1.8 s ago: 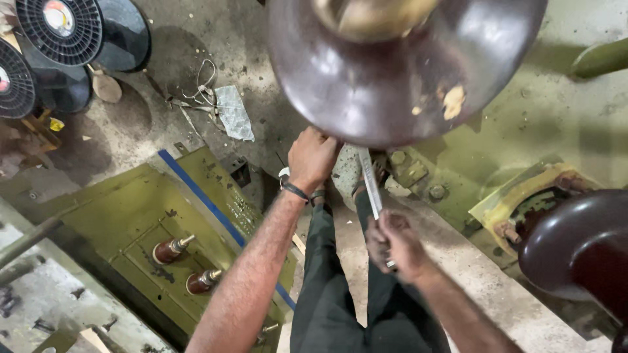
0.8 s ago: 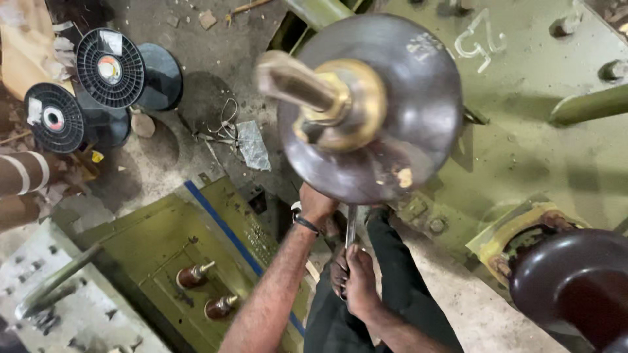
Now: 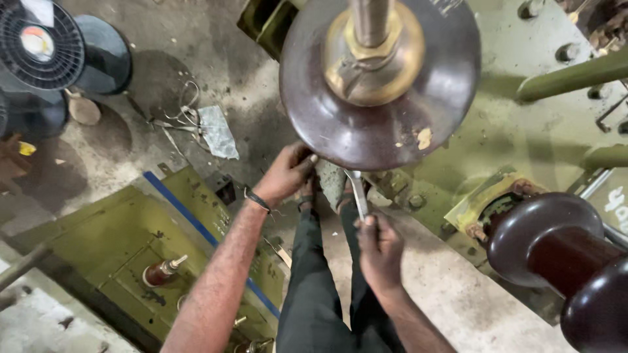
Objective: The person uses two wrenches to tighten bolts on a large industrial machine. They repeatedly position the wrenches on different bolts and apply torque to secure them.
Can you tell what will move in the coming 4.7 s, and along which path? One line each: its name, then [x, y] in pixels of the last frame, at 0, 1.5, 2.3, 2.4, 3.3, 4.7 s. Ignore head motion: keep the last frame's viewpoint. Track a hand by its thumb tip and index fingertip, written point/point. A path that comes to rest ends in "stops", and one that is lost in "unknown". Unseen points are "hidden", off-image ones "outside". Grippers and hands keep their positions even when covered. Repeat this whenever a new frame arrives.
long silver ring wrench: [361, 208] [418, 216] [405, 226] [409, 220] [371, 236] [400, 210]
small silver open-end wrench: hidden hidden [336, 216] [348, 217] [351, 218] [362, 208]
left hand: [313, 158]/[319, 146] [356, 183]/[359, 187] [353, 178]/[356, 179] [358, 179]/[359, 179] [357, 182]/[357, 187] [362, 171]/[360, 175]
right hand: [370, 218]/[358, 227] [425, 223]/[413, 220] [406, 229]/[396, 228] [411, 225]/[401, 224] [375, 224]/[363, 225] [407, 221]/[406, 215]

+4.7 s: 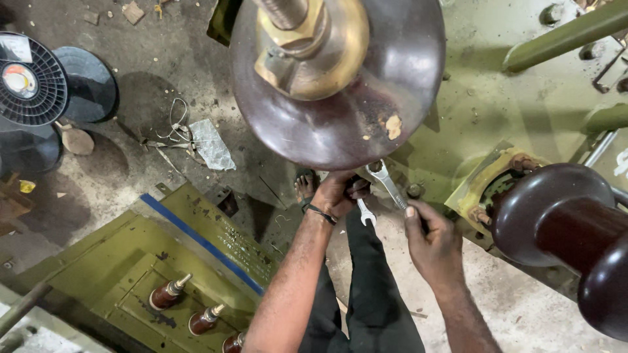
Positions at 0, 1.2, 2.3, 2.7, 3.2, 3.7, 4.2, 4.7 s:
long silver ring wrench: [400, 201] [348, 231] [392, 209] [339, 231] [404, 203] [358, 232] [400, 201] [388, 203]
small silver open-end wrench: [362, 204] hidden [350, 205] [343, 208] [352, 206] [351, 209] [341, 203] [330, 198]
left hand: [358, 166]/[356, 171] [358, 166]/[356, 170] [358, 166]/[349, 177] [357, 174]/[353, 182] [359, 171]/[353, 176] [354, 169]/[355, 176] [340, 176]/[342, 180] [346, 173]/[353, 175]
right hand: [409, 212]/[408, 206] [357, 218]/[346, 224] [398, 220]/[391, 217] [352, 220]/[345, 215] [414, 213]/[414, 210] [361, 229]/[349, 231] [408, 210]/[410, 207] [394, 211]/[387, 223]

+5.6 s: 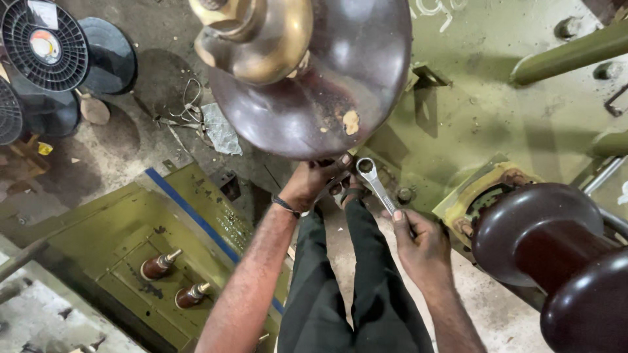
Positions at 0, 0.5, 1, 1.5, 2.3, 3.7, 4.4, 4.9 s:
long silver ring wrench: [390, 206] [334, 205] [384, 205] [375, 213] [381, 210] [356, 231] [332, 233] [342, 233]
small silver open-end wrench: [325, 191] [332, 188] [330, 193] [340, 199] [333, 204] [338, 199] [332, 204] [338, 196]
left hand: [346, 161]/[345, 167] [350, 158]/[348, 174] [344, 173]/[346, 174] [348, 175]/[349, 177] [353, 162]/[346, 177] [352, 161]/[348, 173] [347, 169]/[347, 169] [351, 167]/[352, 169]
right hand: [395, 211]/[390, 214] [333, 213]/[321, 213] [391, 215]/[381, 227] [377, 223]/[365, 235] [390, 224]/[376, 237] [359, 255]/[350, 274] [325, 257]/[318, 270] [340, 256]/[332, 267]

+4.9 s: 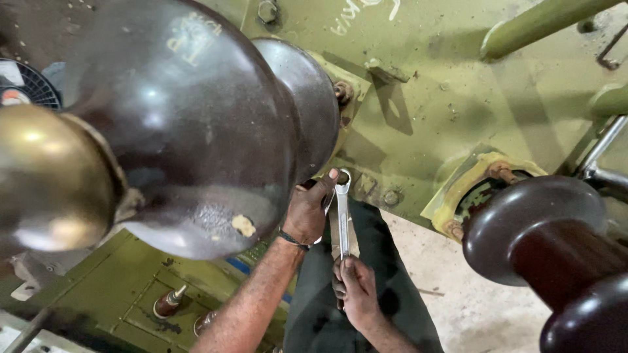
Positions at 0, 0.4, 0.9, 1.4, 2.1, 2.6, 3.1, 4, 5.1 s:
long silver ring wrench: [343, 235] [324, 231] [341, 243] [365, 239] [314, 243] [360, 233] [349, 244] [329, 234] [358, 243]
left hand: [334, 174]/[336, 175] [332, 171]/[330, 176] [334, 174]/[324, 188] [337, 189]/[336, 178] [334, 185]/[336, 188] [332, 173]/[329, 174] [329, 185]/[331, 190] [344, 192]/[346, 199] [328, 186]/[329, 179]
right hand: [345, 260]/[340, 272] [321, 258]/[312, 267] [338, 268]/[330, 288] [380, 265]/[378, 283] [309, 263]/[299, 277] [374, 258]/[370, 279] [358, 271]/[352, 294] [323, 255]/[312, 264] [364, 268]/[360, 289]

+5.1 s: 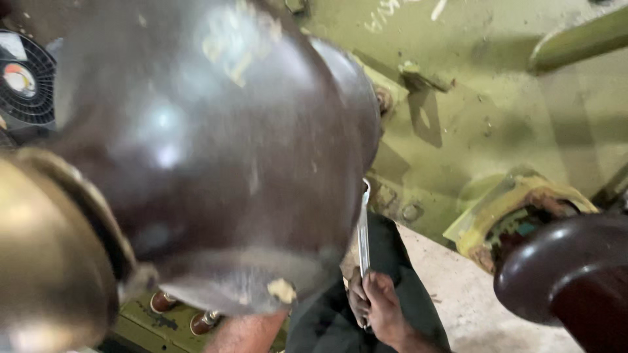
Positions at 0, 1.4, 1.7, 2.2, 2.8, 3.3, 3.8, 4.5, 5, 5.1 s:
long silver ring wrench: [364, 250] [358, 235] [369, 243] [451, 235] [424, 258] [441, 244] [367, 259] [438, 242] [387, 270] [413, 270]
small silver open-end wrench: hidden [330, 212] [341, 235] [374, 235] [369, 230] [374, 222] [372, 219] [370, 215] [393, 225] [384, 221]
left hand: [338, 190]/[340, 181] [340, 192]/[344, 189] [354, 213]/[361, 195] [390, 208]/[393, 210] [392, 205]/[390, 205] [388, 200]/[385, 190] [393, 202]/[400, 202] [389, 196]/[401, 192] stops
right hand: [369, 277]/[363, 298] [361, 249]/[349, 253] [371, 259]/[357, 265] [468, 259]/[458, 253] [422, 260]/[413, 261] [452, 264]/[447, 261] [385, 257]/[370, 259] [438, 257]/[430, 261] [389, 276]/[375, 263] [412, 276]/[396, 270]

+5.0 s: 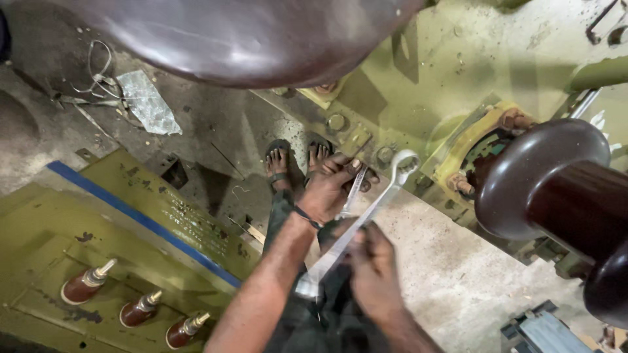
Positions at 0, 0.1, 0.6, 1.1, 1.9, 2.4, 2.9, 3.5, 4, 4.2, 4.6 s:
long silver ring wrench: [355, 226] [379, 226] [403, 199] [329, 212] [420, 188] [368, 226] [367, 218] [387, 216] [350, 228] [411, 205] [350, 228]
small silver open-end wrench: [355, 188] [346, 186] [329, 175] [357, 186] [319, 170] [341, 190] [344, 189] [333, 183] [349, 192] [333, 183] [342, 197]
left hand: [352, 166]/[366, 158] [352, 162]/[364, 157] [354, 156]/[361, 147] [361, 175]/[368, 167] [349, 147]/[355, 145] [354, 159]/[365, 151] [362, 163]/[370, 156] [358, 159]/[363, 157] [362, 166]/[368, 167] [353, 159]/[360, 168] [357, 175]/[361, 171]
right hand: [359, 229]/[342, 221] [378, 230]/[362, 228] [409, 215]/[400, 218] [335, 216]/[320, 208] [434, 201]/[423, 201] [374, 217]/[360, 216] [361, 229]/[351, 215] [392, 218]/[379, 221] [346, 235]/[332, 224] [416, 222]/[410, 211] [363, 217]/[347, 220]

